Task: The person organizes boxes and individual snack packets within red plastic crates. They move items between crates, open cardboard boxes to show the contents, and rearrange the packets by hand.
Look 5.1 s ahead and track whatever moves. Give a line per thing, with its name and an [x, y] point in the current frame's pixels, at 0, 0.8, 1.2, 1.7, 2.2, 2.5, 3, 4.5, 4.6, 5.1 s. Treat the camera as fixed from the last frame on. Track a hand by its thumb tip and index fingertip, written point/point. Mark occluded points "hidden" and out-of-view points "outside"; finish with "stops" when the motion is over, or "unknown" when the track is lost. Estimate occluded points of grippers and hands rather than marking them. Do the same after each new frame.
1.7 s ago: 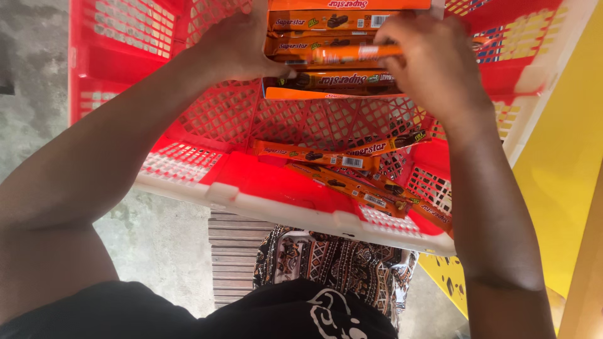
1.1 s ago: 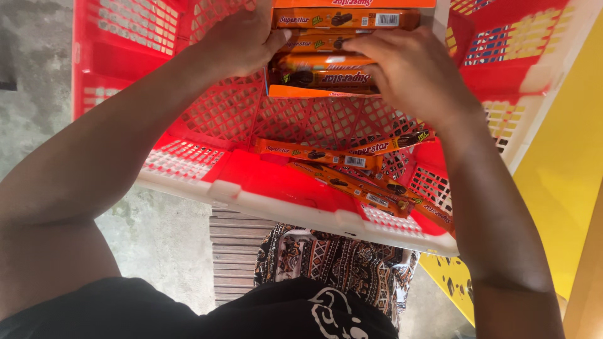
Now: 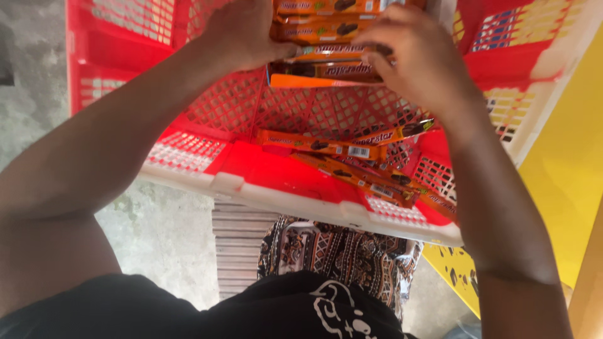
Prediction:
orange Superstar cardboard box: [349, 40] [337, 42] [352, 34] [355, 36] [354, 55] [355, 49] [352, 32] [350, 41] stops
orange Superstar wafer bar: [322, 146] [380, 52] [335, 45] [335, 69] [342, 71] [342, 71] [342, 71] [342, 71] [342, 71] hidden
orange Superstar wafer bar: [386, 136] [386, 136] [386, 136] [386, 136] [386, 136] [354, 144] outside [336, 51] [335, 46] [337, 60]
left hand: [292, 55]/[272, 5] [284, 20]/[269, 25] [285, 10]/[269, 11] [296, 17]/[282, 5] [293, 23]/[271, 45] [290, 29]/[277, 27] [288, 21]/outside [286, 25]/[271, 26] [289, 26]/[273, 22] [293, 45]/[277, 10]
right hand: [363, 57]/[359, 47] [384, 99]/[375, 76] [372, 62]/[377, 38] [388, 66]/[367, 61] [372, 140]/[367, 132] [366, 130]/[361, 126] [364, 56]/[366, 36] [374, 59]/[372, 46] [370, 62]/[365, 45] [372, 67]/[362, 50]

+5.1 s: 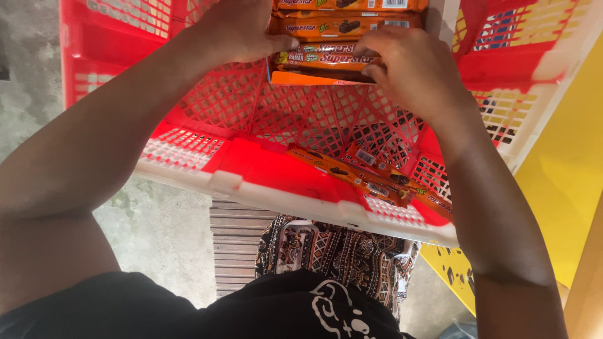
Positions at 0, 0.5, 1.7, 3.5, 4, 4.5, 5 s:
orange Superstar cardboard box: [351, 40] [352, 40] [358, 52] hidden hidden [342, 16] [347, 15]
orange Superstar wafer bar: [337, 59] [338, 63] [339, 44] stops
orange Superstar wafer bar: [405, 182] [405, 182] [405, 182] [366, 121] [348, 63] [331, 6] outside
left hand: [293, 43]/[277, 8] [293, 35]/[275, 17] [280, 32]/[269, 45] unknown
right hand: [372, 66]/[362, 49] [375, 67]/[368, 55] [368, 138]/[363, 135] [369, 124]/[344, 93] unknown

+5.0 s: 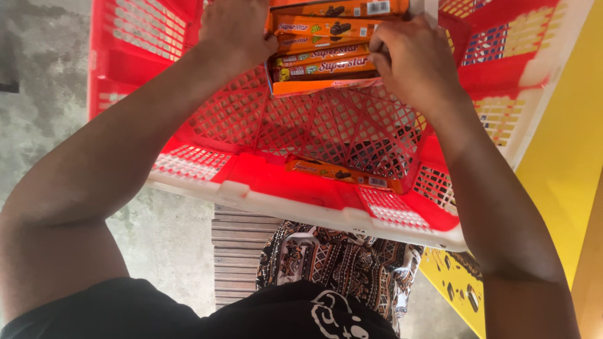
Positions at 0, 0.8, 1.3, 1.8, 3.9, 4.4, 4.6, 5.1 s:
orange Superstar wafer bar: [330, 28] [342, 19] [340, 13] [343, 19] stops
orange Superstar wafer bar: [343, 175] [343, 175] [343, 175] [343, 175] [339, 175] [346, 163] [346, 162] [319, 141]
left hand: [273, 41]/[261, 11] [271, 39]/outside [271, 38]/outside [278, 29]/outside unknown
right hand: [374, 57]/[380, 53] [376, 55]/[383, 32] [374, 54]/[379, 21] [372, 52]/[375, 19] [327, 184]/[323, 160] [325, 162]/[323, 158] [325, 159]/[327, 159] [329, 158]/[328, 134]

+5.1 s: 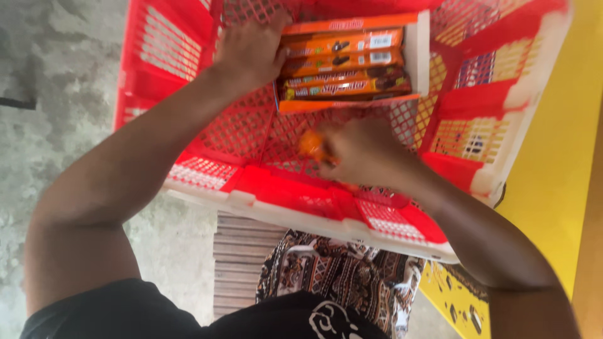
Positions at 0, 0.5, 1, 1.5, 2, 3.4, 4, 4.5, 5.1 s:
orange Superstar wafer bar: [322, 153] [378, 26] [377, 54] [390, 26] [392, 23] [379, 24] [378, 25] [380, 23] [383, 23]
orange Superstar wafer bar: hidden [366, 46] [359, 74] [359, 74] [365, 73] [346, 64] [346, 64] [344, 70] [344, 70]
left hand: [284, 52]/[281, 24] [281, 52]/[274, 30] [283, 52]/[275, 28] [294, 49]/[278, 12] [309, 85]/[334, 65] [292, 64]/[302, 47] [294, 70]/[298, 61] [304, 68]/[306, 54] [293, 73]/[316, 47]
right hand: [331, 170]/[330, 148] [415, 19]/[413, 29] [428, 7]/[425, 21] outside/[451, 8] [443, 0]/[439, 9] [445, 3]/[441, 10] [441, 0]/[435, 16] [447, 1]/[440, 16] [455, 1]/[442, 14]

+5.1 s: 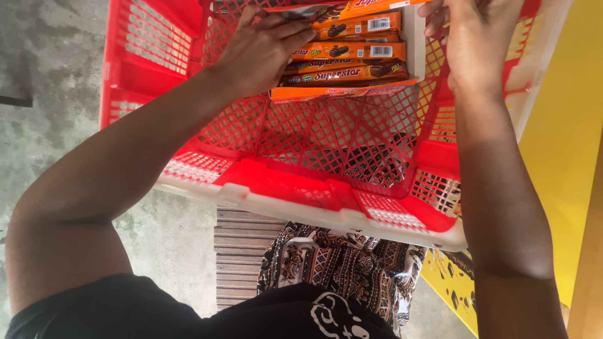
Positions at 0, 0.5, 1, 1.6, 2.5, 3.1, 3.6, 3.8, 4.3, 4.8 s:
orange Superstar wafer bar: [377, 4] [373, 6] [369, 13] [352, 14] [344, 14] stops
left hand: [286, 60]/[309, 32] [286, 61]/[311, 41] [278, 31]/[295, 15] [278, 25]/[285, 16] [275, 35]/[290, 8] [273, 35]/[284, 27] [269, 40]/[290, 33] [272, 43]/[291, 27] [277, 41]/[296, 29] [278, 48]/[303, 32]
right hand: outside outside [411, 11]/[426, 3] [393, 26]/[421, 4] [400, 32]/[410, 21] [402, 35]/[405, 25] [399, 54]/[386, 44] [398, 58]/[379, 45] [384, 59]/[376, 33] [383, 58]/[364, 39]

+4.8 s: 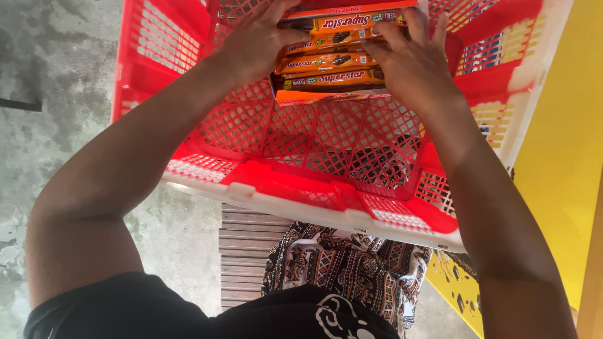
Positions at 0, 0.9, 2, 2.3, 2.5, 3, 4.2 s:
left hand: [283, 53]/[307, 37] [306, 51]/[318, 28] [277, 58]/[276, 1] [284, 63]/[279, 35] [283, 63]/[275, 42] [269, 54]/[283, 40] unknown
right hand: [386, 61]/[367, 43] [387, 53]/[381, 43] [404, 63]/[410, 68] [433, 68]/[438, 60] [476, 78]/[484, 56] [395, 101]/[402, 86] unknown

